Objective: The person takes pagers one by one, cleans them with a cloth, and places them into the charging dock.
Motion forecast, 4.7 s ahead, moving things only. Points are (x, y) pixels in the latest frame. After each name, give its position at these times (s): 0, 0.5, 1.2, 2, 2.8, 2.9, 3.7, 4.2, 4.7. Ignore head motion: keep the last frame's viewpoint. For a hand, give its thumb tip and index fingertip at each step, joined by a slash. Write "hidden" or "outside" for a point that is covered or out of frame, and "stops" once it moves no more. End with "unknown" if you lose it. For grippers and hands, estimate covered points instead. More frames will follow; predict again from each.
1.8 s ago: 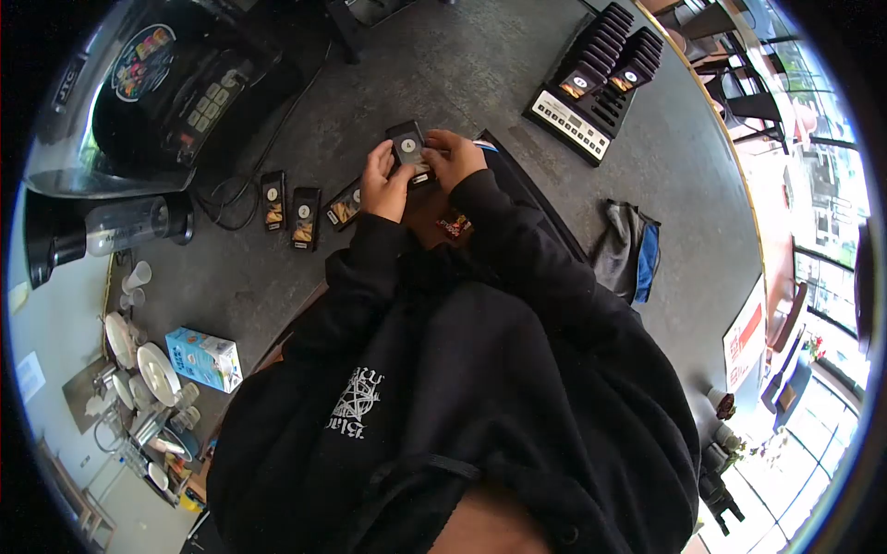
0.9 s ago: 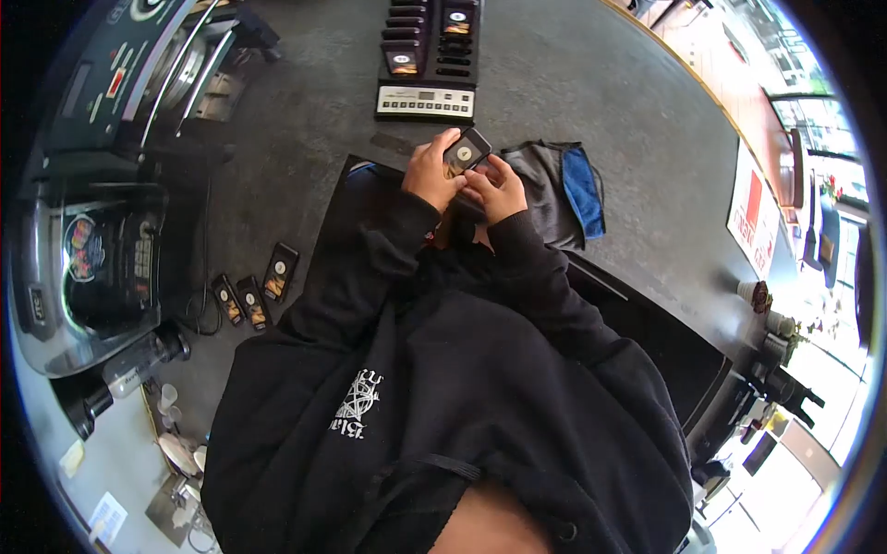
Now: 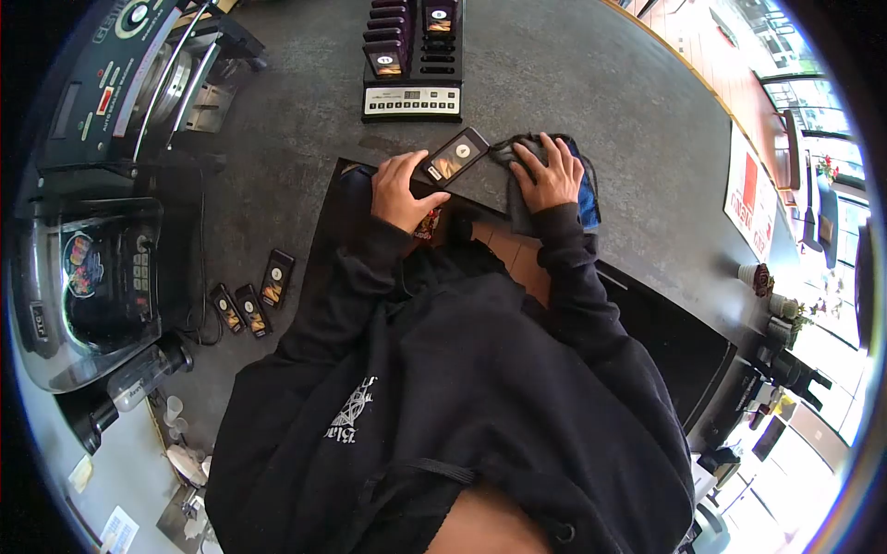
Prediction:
black pager with numbered label: (452, 158) (441, 159) (431, 167) (458, 168) (439, 163) (437, 165) (422, 170) (439, 156) (447, 153)
gray and blue cleaning cloth: (554, 183) (490, 182) (493, 172) (530, 173) (506, 172) (504, 173) (493, 176) (520, 181) (542, 183)
left hand: (442, 193)/(424, 152) (444, 186)/(426, 144) (447, 185)/(416, 148) (452, 194)/(440, 175) (431, 169)/(420, 159) (436, 180)/(420, 160) (434, 189)/(406, 162) (435, 190)/(415, 157) (449, 181)/(435, 149)
right hand: (517, 164)/(522, 145) (464, 168)/(462, 155) (454, 156)/(448, 141) (531, 133)/(533, 126) (472, 141)/(474, 126) (472, 140)/(474, 122) (441, 185)/(424, 161) (474, 190)/(457, 179) (501, 162)/(503, 149)

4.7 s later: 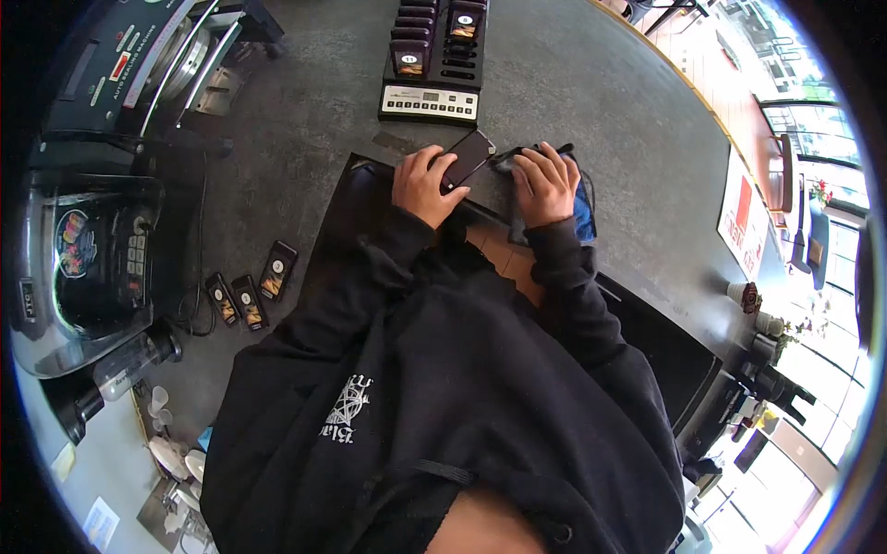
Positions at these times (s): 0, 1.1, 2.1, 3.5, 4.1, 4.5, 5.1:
black pager with numbered label: (466, 158) (491, 105) (468, 31) stops
black pager with numbered label: (277, 270) (277, 270) (277, 270) (279, 270) (289, 259) (354, 198) (441, 157)
left hand: (461, 185)/(451, 152) (473, 118)/(473, 90) (466, 49)/(460, 1) (266, 297)/(257, 293) (282, 291)/(263, 281) (346, 229)/(314, 201) (430, 184)/(406, 151)
right hand: (515, 171)/(517, 158) (513, 111)/(516, 97) (485, 34)/(484, 11) (289, 244)/(289, 231) (299, 245)/(299, 231) (377, 187)/(380, 176) (472, 147)/(475, 142)

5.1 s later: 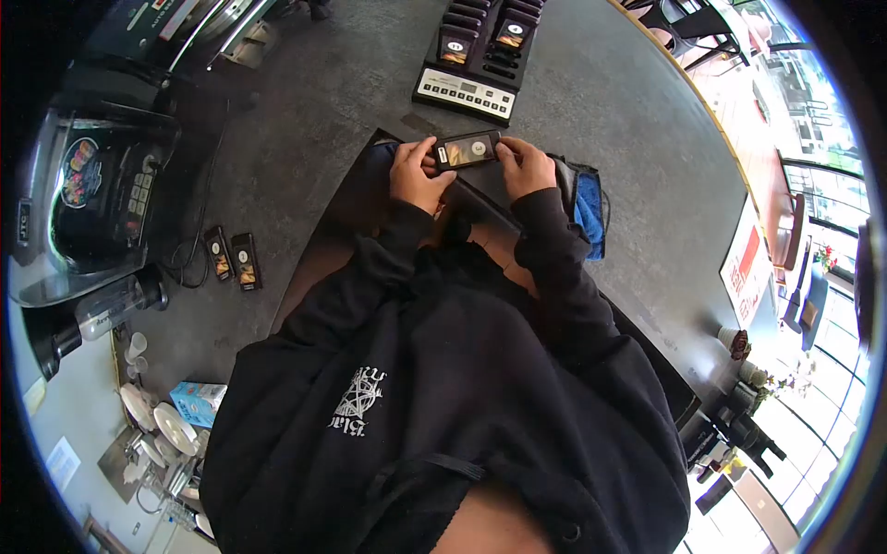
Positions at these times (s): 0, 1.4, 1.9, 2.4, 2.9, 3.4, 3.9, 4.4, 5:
black pager with numbered label: (467, 150) (426, 154) (432, 162) (461, 152) (487, 165) (476, 164) (467, 167) (448, 170) (471, 152)
gray and blue cleaning cloth: (577, 205) (493, 173) (501, 167) (526, 176) (545, 194) (537, 182) (534, 183) (516, 175) (555, 192)
left hand: (452, 173)/(434, 137) (439, 160)/(414, 120) (452, 175)/(419, 128) (451, 175)/(444, 148) (473, 185)/(466, 166) (462, 157)/(454, 153) (469, 188)/(452, 151) (466, 183)/(440, 144) (459, 181)/(443, 142)
right hand: (501, 145)/(504, 141) (433, 171)/(433, 151) (455, 158)/(455, 138) (490, 158)/(493, 139) (533, 170)/(538, 155) (504, 157)/(512, 135) (494, 161)/(500, 139) (470, 182)/(464, 161) (522, 192)/(520, 174)

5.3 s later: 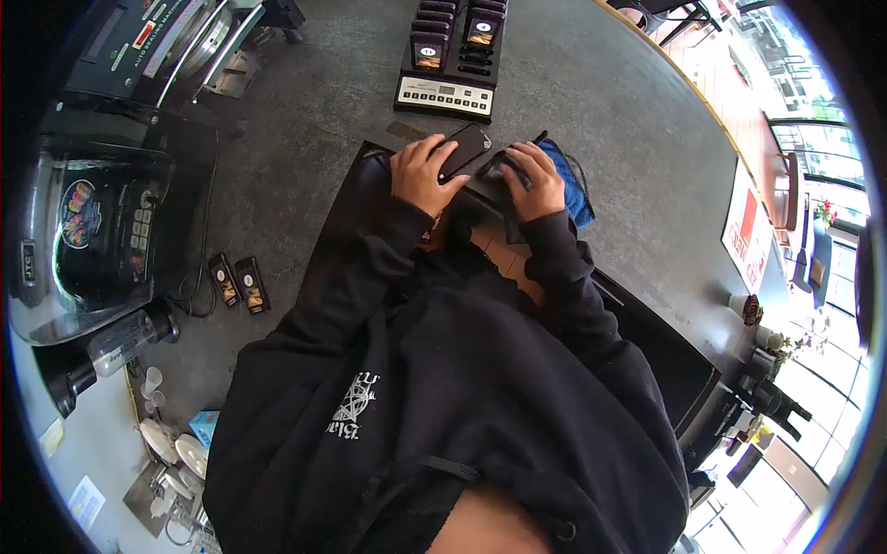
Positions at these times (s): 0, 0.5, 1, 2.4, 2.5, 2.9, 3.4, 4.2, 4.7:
black pager with numbered label: (463, 151) (473, 147) (495, 71) (480, 41) stops
black pager with numbered label: (251, 284) (251, 284) (251, 284) (251, 284) (251, 284) (251, 283) (261, 274) (406, 150) (456, 148)
gray and blue cleaning cloth: (549, 183) (528, 168) (528, 168) (528, 168) (528, 168) (528, 168) (528, 168) (528, 168) (489, 194)
left hand: (459, 174)/(453, 144) (447, 146)/(464, 140) (483, 82)/(489, 53) (429, 112)/(419, 88) (375, 140)/(365, 128) (262, 284)/(248, 287) (274, 291)/(245, 292) (405, 170)/(384, 146) (451, 169)/(434, 142)
right hand: (507, 167)/(511, 149) (493, 147)/(491, 135) (513, 79)/(516, 66) (444, 83)/(448, 57) (396, 112)/(391, 98) (273, 236)/(268, 227) (260, 268)/(243, 247) (431, 145)/(434, 128) (478, 199)/(490, 161)

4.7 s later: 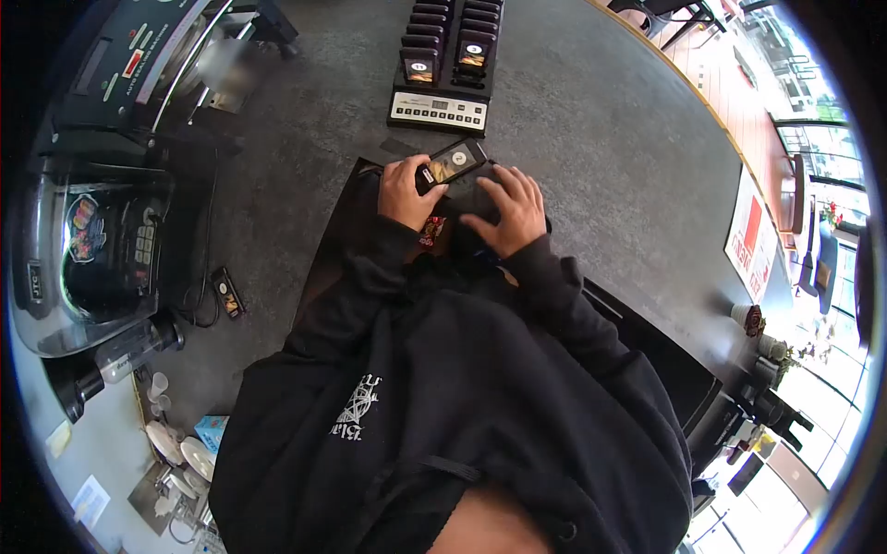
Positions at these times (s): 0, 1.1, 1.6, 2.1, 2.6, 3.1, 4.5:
black pager with numbered label: (450, 163) (471, 170) (460, 169) (439, 179) (463, 174) (491, 185) (457, 186)
gray and blue cleaning cloth: (485, 208) (562, 195) (469, 176) (473, 177) (516, 174) (551, 184) (510, 192)
left hand: (444, 186)/(427, 158) (456, 196)/(443, 164) (450, 193)/(432, 151) (451, 192)/(422, 146) (455, 192)/(444, 167) (476, 203)/(470, 186) (461, 202)/(448, 167)
right hand: (471, 217)/(482, 178) (543, 206)/(548, 173) (462, 194)/(466, 170) (449, 184)/(445, 161) (489, 166)/(487, 143) (538, 170)/(545, 152) (483, 185)/(483, 163)

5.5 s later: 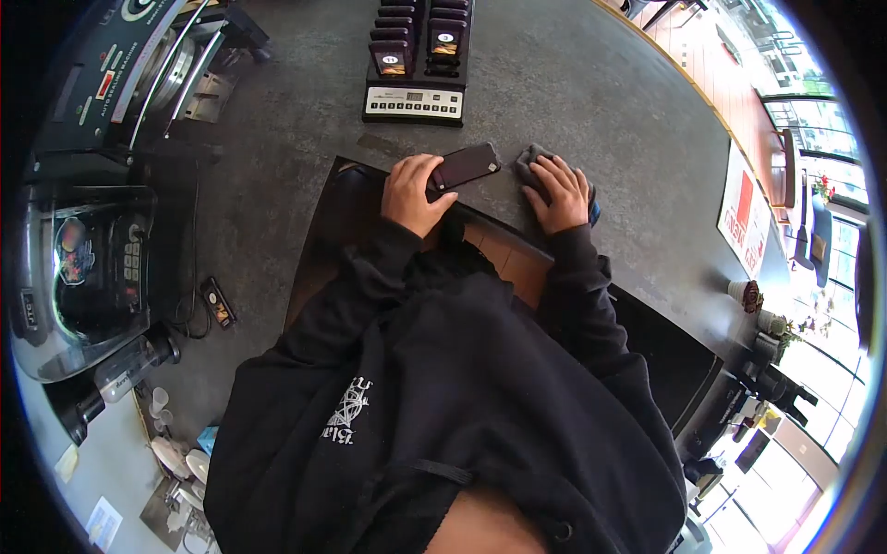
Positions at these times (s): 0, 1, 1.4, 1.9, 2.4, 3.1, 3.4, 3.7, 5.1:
black pager with numbered label: (464, 166) (469, 121) (452, 45) (444, 47) stops
black pager with numbered label: (218, 302) (218, 302) (218, 302) (218, 302) (218, 302) (218, 302) (217, 305) (224, 301) (462, 163)
left hand: (451, 193)/(440, 158) (442, 119)/(451, 107) (439, 67)/(438, 26) (436, 71)/(428, 26) (439, 85)/(423, 41) (241, 307)/(224, 310) (241, 317)/(217, 325) (240, 311)/(216, 317) (448, 192)/(437, 151)
right hand: (531, 187)/(534, 166) (495, 123)/(488, 110) (471, 48)/(473, 34) (464, 58)/(465, 27) (456, 78)/(455, 40) (242, 276)/(242, 269) (220, 289)/(212, 280) (218, 286)/(209, 271) (500, 164)/(509, 146)

